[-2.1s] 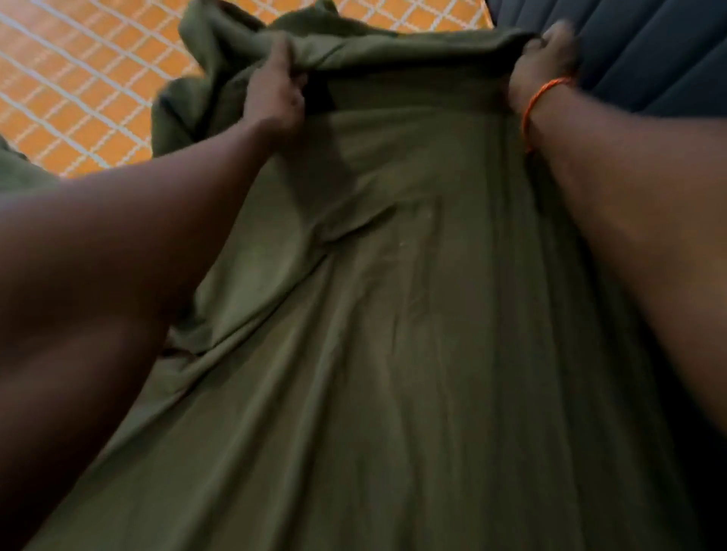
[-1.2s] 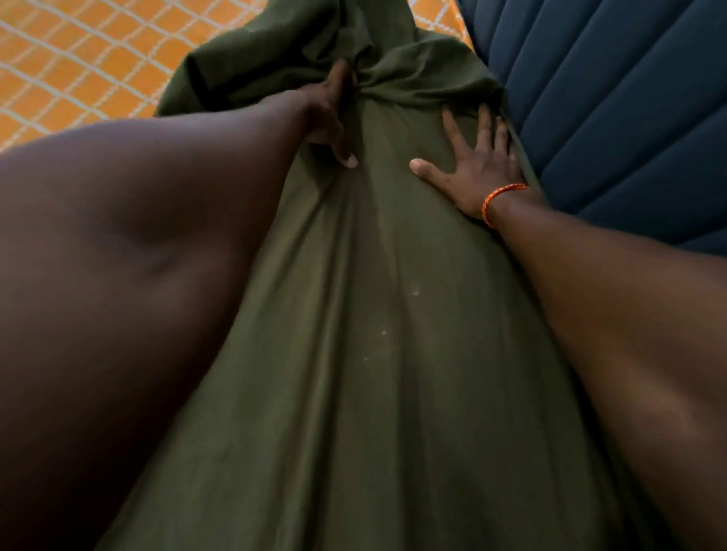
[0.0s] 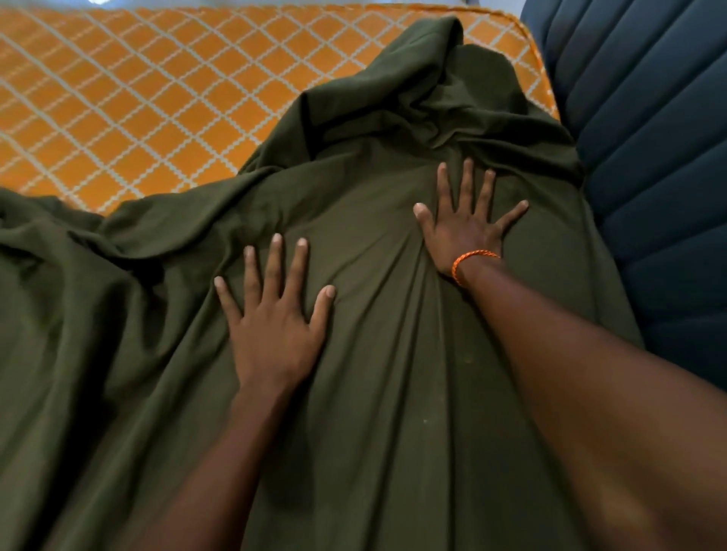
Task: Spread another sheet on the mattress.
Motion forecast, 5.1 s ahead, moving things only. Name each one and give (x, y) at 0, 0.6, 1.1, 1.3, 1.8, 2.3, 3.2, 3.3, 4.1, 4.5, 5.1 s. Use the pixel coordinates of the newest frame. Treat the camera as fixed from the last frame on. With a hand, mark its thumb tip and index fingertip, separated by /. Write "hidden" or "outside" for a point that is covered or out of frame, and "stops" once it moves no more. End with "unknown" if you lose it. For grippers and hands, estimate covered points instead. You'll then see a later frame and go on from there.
olive green bed sheet: (341, 329) (321, 394) (247, 476) (251, 475) outside outside outside outside outside (357, 522) (367, 462)
left hand: (323, 290)/(295, 244) (328, 276)/(314, 231) (377, 426)/(370, 370) (338, 535)/(328, 471) (321, 522)/(308, 451) outside outside outside outside outside/(503, 503) outside/(505, 502)
right hand: (420, 204)/(446, 168) (378, 349)/(388, 298) (453, 413)/(473, 359) (466, 522)/(494, 467) (598, 518)/(634, 471) outside outside outside outside (640, 517)/(683, 483) (626, 477)/(659, 456)

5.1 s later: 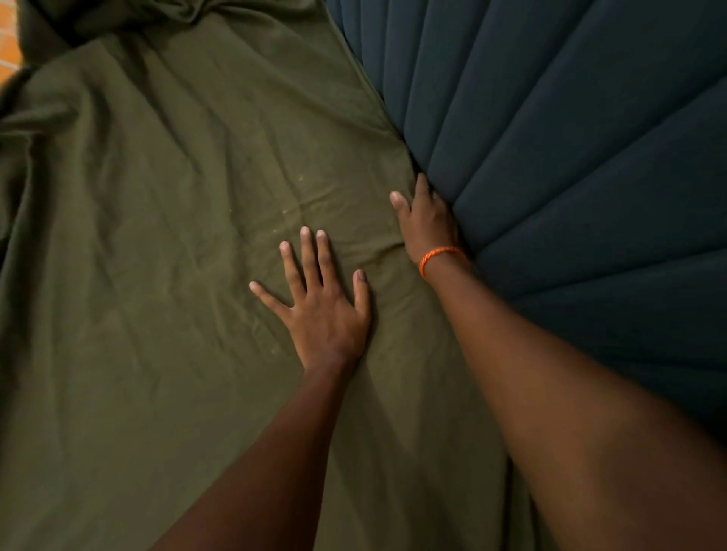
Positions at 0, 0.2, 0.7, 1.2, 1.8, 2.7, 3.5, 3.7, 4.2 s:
olive green bed sheet: (204, 250) (212, 277) (231, 404) (261, 503) (269, 535) outside outside outside outside
left hand: (354, 273)/(313, 237) (353, 272)/(314, 238) (454, 439)/(437, 385) outside outside outside outside outside outside
right hand: (396, 194)/(424, 179) (424, 272)/(430, 242) (536, 464)/(549, 419) outside/(620, 509) (618, 508)/(603, 474) outside outside outside outside

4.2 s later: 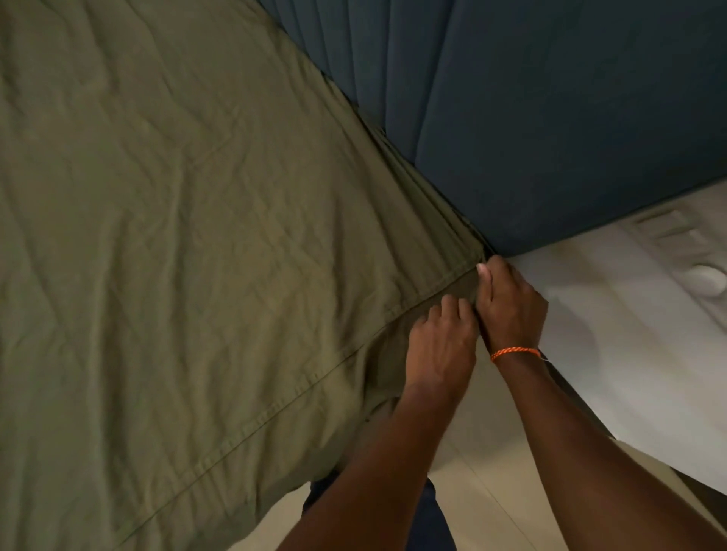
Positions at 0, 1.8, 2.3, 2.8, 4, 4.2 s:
olive green bed sheet: (193, 250) hidden hidden (219, 279) (113, 355) (33, 407)

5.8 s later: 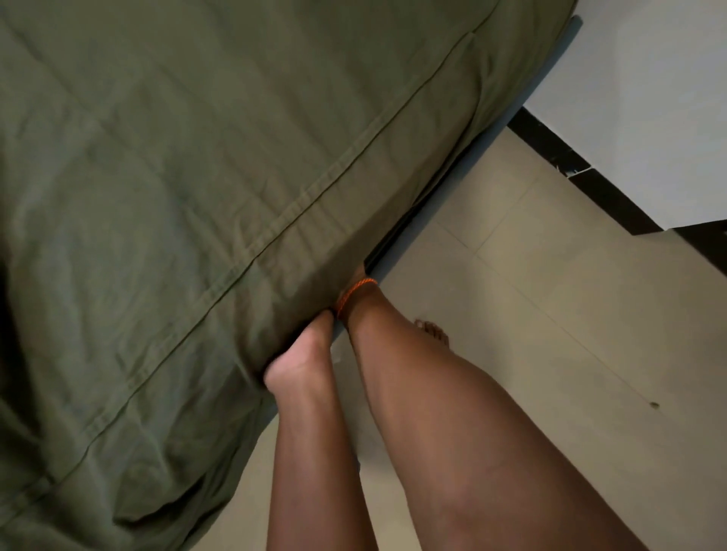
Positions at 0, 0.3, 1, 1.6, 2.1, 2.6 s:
olive green bed sheet: hidden hidden (29, 264) outside outside outside

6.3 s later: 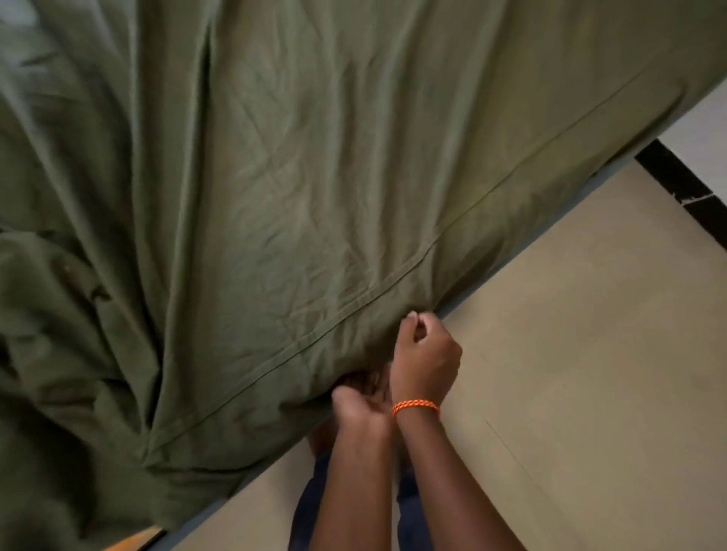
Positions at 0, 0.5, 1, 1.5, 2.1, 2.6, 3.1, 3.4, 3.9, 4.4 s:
olive green bed sheet: (261, 193) (185, 228) (68, 312) outside outside outside outside outside outside outside
left hand: (359, 375)/(379, 361) (125, 461)/(99, 462) outside outside outside outside outside outside outside outside
right hand: (418, 317)/(410, 335) (146, 431)/(155, 443) (28, 532)/(27, 476) outside outside outside outside outside outside outside

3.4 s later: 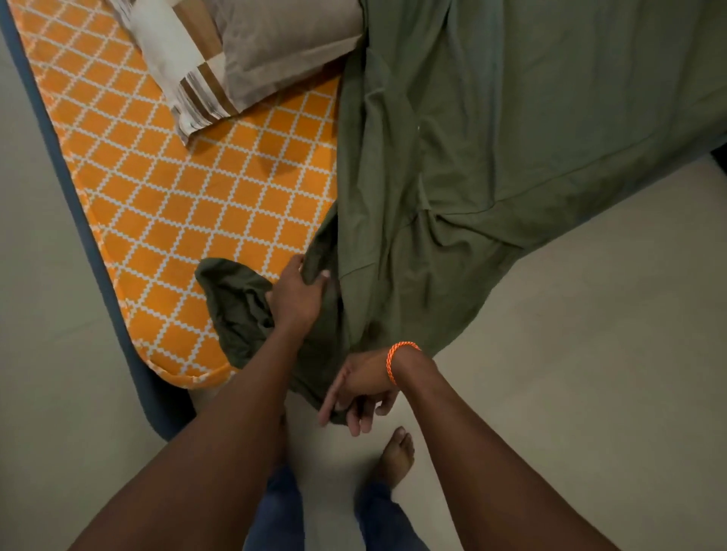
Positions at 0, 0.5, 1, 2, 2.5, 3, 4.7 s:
olive green bed sheet: (488, 148) (414, 151) (358, 156) (401, 202) (414, 201) (400, 204) hidden
left hand: (328, 267)/(314, 264) (118, 239)/(126, 230) (113, 283)/(111, 290) (321, 285)/(303, 272) (279, 290)/(273, 298) (281, 281)/(272, 291) unknown
right hand: (345, 398)/(328, 419) (223, 310)/(254, 260) (161, 353)/(185, 360) (381, 303)/(392, 320) (395, 343)/(396, 340) (355, 363)/(391, 373) unknown

